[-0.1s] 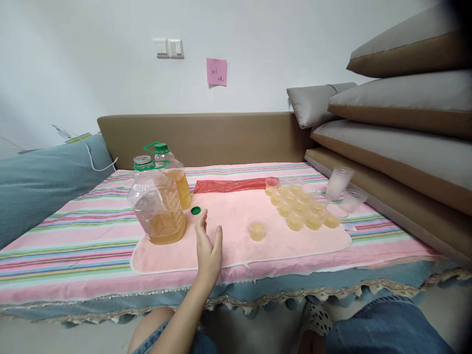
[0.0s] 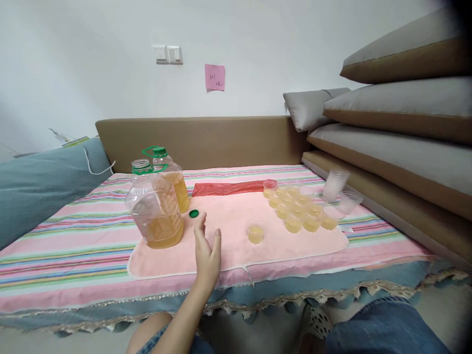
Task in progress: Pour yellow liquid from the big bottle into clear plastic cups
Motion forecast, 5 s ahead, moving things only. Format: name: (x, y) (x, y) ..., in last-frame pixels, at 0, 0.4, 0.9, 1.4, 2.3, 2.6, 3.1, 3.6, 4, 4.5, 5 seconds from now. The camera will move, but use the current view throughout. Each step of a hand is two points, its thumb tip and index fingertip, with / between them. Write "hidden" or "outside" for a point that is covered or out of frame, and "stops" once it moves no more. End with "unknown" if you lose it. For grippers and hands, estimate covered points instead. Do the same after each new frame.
clear plastic cup of yellow liquid: (255, 233) (255, 233) (255, 233) (255, 233) (255, 233) (255, 233) (255, 233) (255, 233) (254, 232) (257, 204) (254, 187)
left hand: (217, 230)/(206, 215) (219, 229)/(209, 216) (227, 229)/(219, 217) (240, 229)/(234, 217) (242, 229)/(235, 218) (243, 229)/(236, 217) (246, 233)/(240, 221) (257, 240)/(245, 222) (261, 233)/(244, 216) (264, 203)/(248, 191) (260, 189)/(248, 179)

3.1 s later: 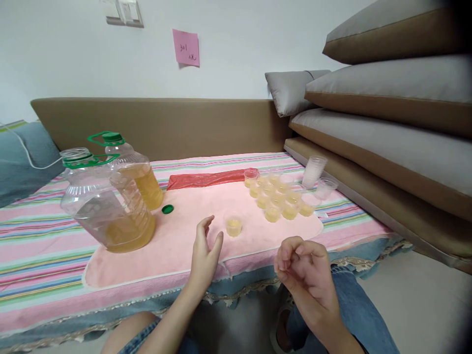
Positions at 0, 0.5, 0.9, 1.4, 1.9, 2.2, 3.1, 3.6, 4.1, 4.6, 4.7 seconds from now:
clear plastic cup of yellow liquid: (234, 226) (234, 226) (232, 226) (236, 198) (233, 179) (233, 179) (238, 180) stops
left hand: (219, 232)/(214, 219) (234, 236)/(221, 218) (239, 228)/(221, 211) (242, 196)/(226, 184) (240, 181)/(227, 170) (240, 182)/(227, 171) (240, 202)/(239, 198) (250, 228)/(251, 234) (249, 234)/(246, 231) stops
right hand: (281, 266)/(297, 255) (266, 228)/(273, 218) (259, 240)/(259, 231) (257, 246)/(253, 237) (252, 245)/(252, 234) (252, 246)/(252, 234) (249, 228)/(256, 222) (251, 229)/(259, 228) (250, 248)/(248, 251) (247, 256)/(243, 258) (248, 254)/(245, 255)

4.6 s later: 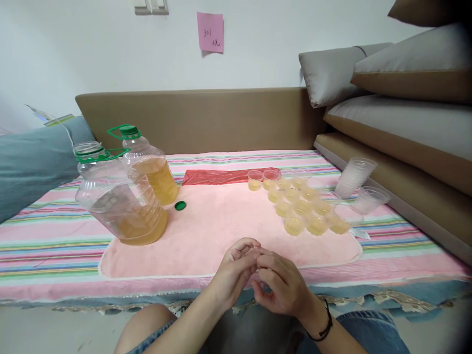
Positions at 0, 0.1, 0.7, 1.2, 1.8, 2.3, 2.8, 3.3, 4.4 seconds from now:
left hand: (261, 252)/(258, 246) (263, 252)/(259, 245) (256, 254)/(263, 254) (257, 260)/(257, 261) (254, 252)/(259, 253) (256, 259)/(256, 242) (258, 262)/(261, 246) (259, 261)/(261, 252) (262, 268)/(258, 251)
right hand: (259, 278)/(253, 283) (261, 276)/(256, 279) (267, 252)/(273, 256) (266, 255)/(267, 261) (265, 255)/(272, 253) (266, 257)/(270, 255) (267, 262)/(268, 256) (266, 261)/(269, 254) (269, 270)/(272, 253)

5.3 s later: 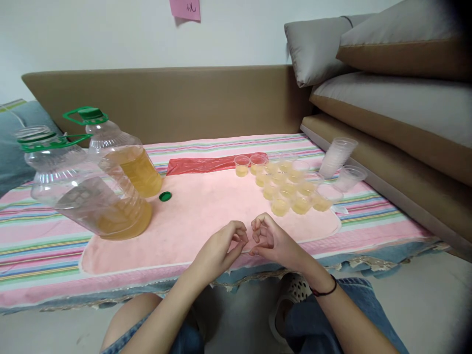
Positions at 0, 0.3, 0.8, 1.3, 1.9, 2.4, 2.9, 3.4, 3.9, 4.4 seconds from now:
left hand: (245, 246)/(245, 237) (251, 252)/(251, 256) (252, 256)/(255, 263) (248, 256)/(252, 263) (248, 253)/(252, 257) stops
right hand: (251, 252)/(258, 233) (251, 257)/(258, 235) (251, 263)/(256, 238) (252, 260)/(257, 236) (253, 260)/(257, 236) (254, 260)/(258, 235) (254, 259)/(258, 234) (254, 262)/(257, 236) (253, 262)/(257, 236) (250, 266)/(255, 239)

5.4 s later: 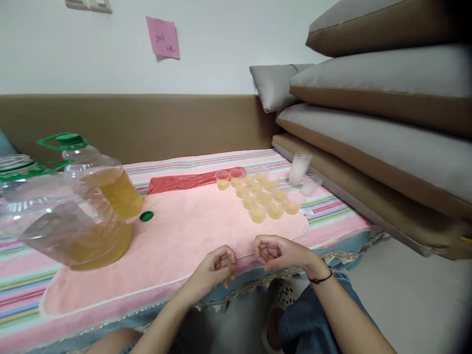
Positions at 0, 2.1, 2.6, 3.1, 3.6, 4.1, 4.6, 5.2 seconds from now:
large uncapped bottle with green handle: (63, 218) (63, 218) (63, 218) (63, 218) (63, 218) (63, 218) (59, 236) (50, 230)
empty clear plastic cup: (311, 185) (311, 185) (308, 158) (223, 221) (221, 229) stops
right hand: (266, 275)/(262, 258) (310, 182)/(318, 164) (304, 164)/(315, 132) (227, 228)/(219, 194) (223, 236)/(216, 204) (156, 219)/(155, 227) (74, 261)/(99, 206) (63, 254)/(98, 209)

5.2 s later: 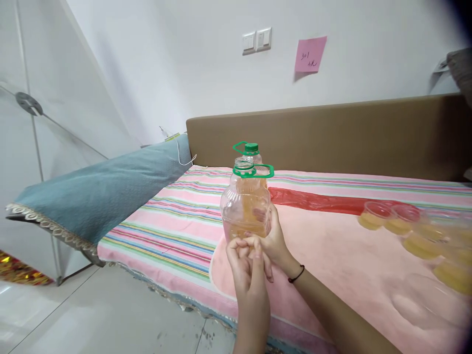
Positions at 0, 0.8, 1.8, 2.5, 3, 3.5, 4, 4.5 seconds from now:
large uncapped bottle with green handle: (246, 208) outside hidden hidden hidden hidden hidden hidden
left hand: (258, 245)/(248, 248) (284, 255)/(259, 254) (470, 335)/(396, 299) outside/(424, 324) outside unknown
right hand: (245, 231)/(263, 200) outside unknown

